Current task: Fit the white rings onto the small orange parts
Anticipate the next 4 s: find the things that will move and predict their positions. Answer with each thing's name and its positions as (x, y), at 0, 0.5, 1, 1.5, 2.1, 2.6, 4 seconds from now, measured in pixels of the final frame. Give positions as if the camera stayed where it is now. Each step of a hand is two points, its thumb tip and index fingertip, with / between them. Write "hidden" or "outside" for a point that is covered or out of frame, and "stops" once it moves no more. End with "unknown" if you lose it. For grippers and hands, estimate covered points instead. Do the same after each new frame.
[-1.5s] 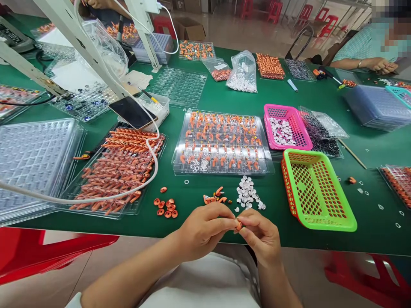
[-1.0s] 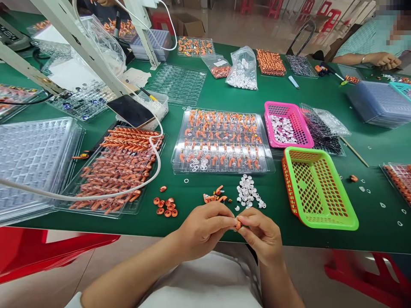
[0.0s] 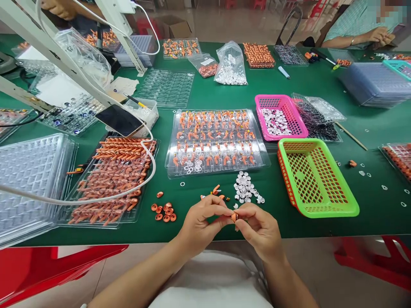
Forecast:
small orange plastic part: (234, 217) (235, 215) (232, 213) (230, 211) (229, 213) (227, 213) (229, 209)
left hand: (232, 218)/(235, 216) (237, 219)/(235, 215) (235, 214)/(232, 212) (233, 213)/(231, 210) (230, 214)/(229, 211) (226, 215)/(227, 212) (230, 211)/(231, 207)

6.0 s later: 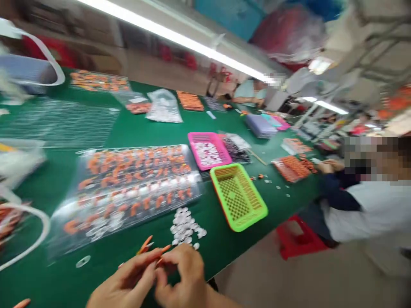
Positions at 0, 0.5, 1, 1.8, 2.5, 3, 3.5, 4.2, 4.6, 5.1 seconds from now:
small orange plastic part: (161, 258) (163, 258) (165, 257) (170, 258) (173, 272) (171, 274) (168, 274) (168, 278) stops

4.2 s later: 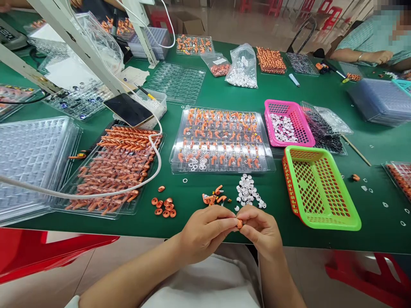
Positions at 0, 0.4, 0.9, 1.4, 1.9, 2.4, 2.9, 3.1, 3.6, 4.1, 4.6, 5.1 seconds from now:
small orange plastic part: (240, 224) (241, 225) (240, 224) (239, 223) (238, 219) (237, 217) (236, 217) (234, 215) stops
left hand: (230, 227)/(240, 224) (231, 228)/(243, 224) (230, 227)/(243, 224) (229, 225)/(242, 223) (229, 222)/(240, 219) (228, 221)/(239, 219) (227, 221)/(237, 218) stops
right hand: (242, 228)/(241, 220) (243, 229)/(242, 221) (242, 230)/(242, 222) (241, 229)/(240, 221) (240, 226)/(238, 217) (237, 224)/(237, 217) (237, 222)/(234, 216) (236, 220)/(233, 216) (236, 221)/(233, 215) (234, 219)/(227, 214) (233, 216)/(226, 210) (234, 218)/(230, 213)

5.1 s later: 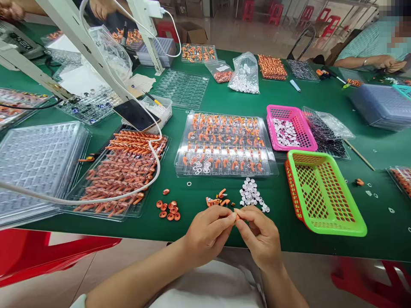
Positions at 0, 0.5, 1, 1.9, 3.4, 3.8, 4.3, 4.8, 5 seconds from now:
small orange plastic part: (237, 216) (240, 219) (241, 218) (240, 212) (240, 217) (241, 215) (243, 213) stops
left hand: (230, 223)/(239, 221) (233, 222)/(243, 220) (234, 220)/(243, 220) (243, 215)/(238, 212) (248, 225)/(236, 199) (245, 222)/(235, 215) (245, 219)/(243, 218) stops
right hand: (239, 222)/(234, 217) (242, 224)/(238, 218) (243, 224)/(239, 216) (242, 222)/(236, 211) (244, 222)/(241, 216) (246, 222)/(243, 218) (246, 220)/(245, 216) stops

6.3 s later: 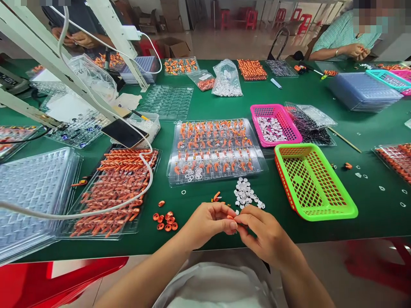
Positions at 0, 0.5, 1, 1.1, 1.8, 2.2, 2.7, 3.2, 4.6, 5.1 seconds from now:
small orange plastic part: (231, 218) (233, 220) (234, 215) (234, 215) (235, 216) (235, 214) (233, 216) (232, 217) (237, 218) (233, 228)
left hand: (240, 225)/(238, 220) (237, 223)/(236, 219) (234, 217)/(232, 214) (234, 218)/(231, 214) (237, 217)/(237, 215) (236, 216)/(234, 213) (233, 216)/(230, 215) (233, 216)/(229, 216) (235, 224)/(231, 209) (244, 238)/(242, 215)
right hand: (241, 226)/(234, 225) (240, 226)/(237, 226) (234, 220)/(231, 215) (234, 221)/(231, 215) (240, 222)/(235, 213) (240, 220)/(235, 212) (239, 220)/(234, 215) (237, 221)/(233, 217) (240, 227)/(234, 216) (238, 237)/(230, 221)

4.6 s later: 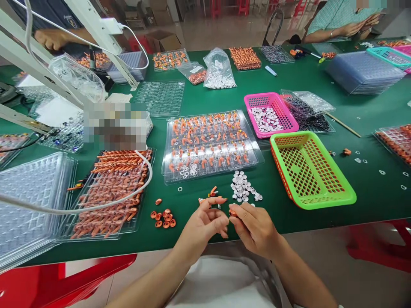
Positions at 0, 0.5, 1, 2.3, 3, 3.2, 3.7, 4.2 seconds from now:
small orange plastic part: (232, 211) (227, 221) (225, 222) (229, 208) (229, 212) (229, 212) (232, 215) hidden
left hand: (229, 217)/(226, 202) (238, 230)/(237, 208) (237, 228)/(235, 210) (231, 210)/(231, 208) (231, 209)/(229, 211) (231, 209)/(228, 212) (231, 211)/(227, 214) (231, 212)/(226, 215)
right hand: (235, 220)/(228, 209) (233, 229)/(224, 215) (231, 230)/(221, 216) (234, 214)/(229, 200) (233, 218)/(225, 203) (233, 219)/(225, 204) (232, 221)/(225, 205) (233, 222)/(226, 209)

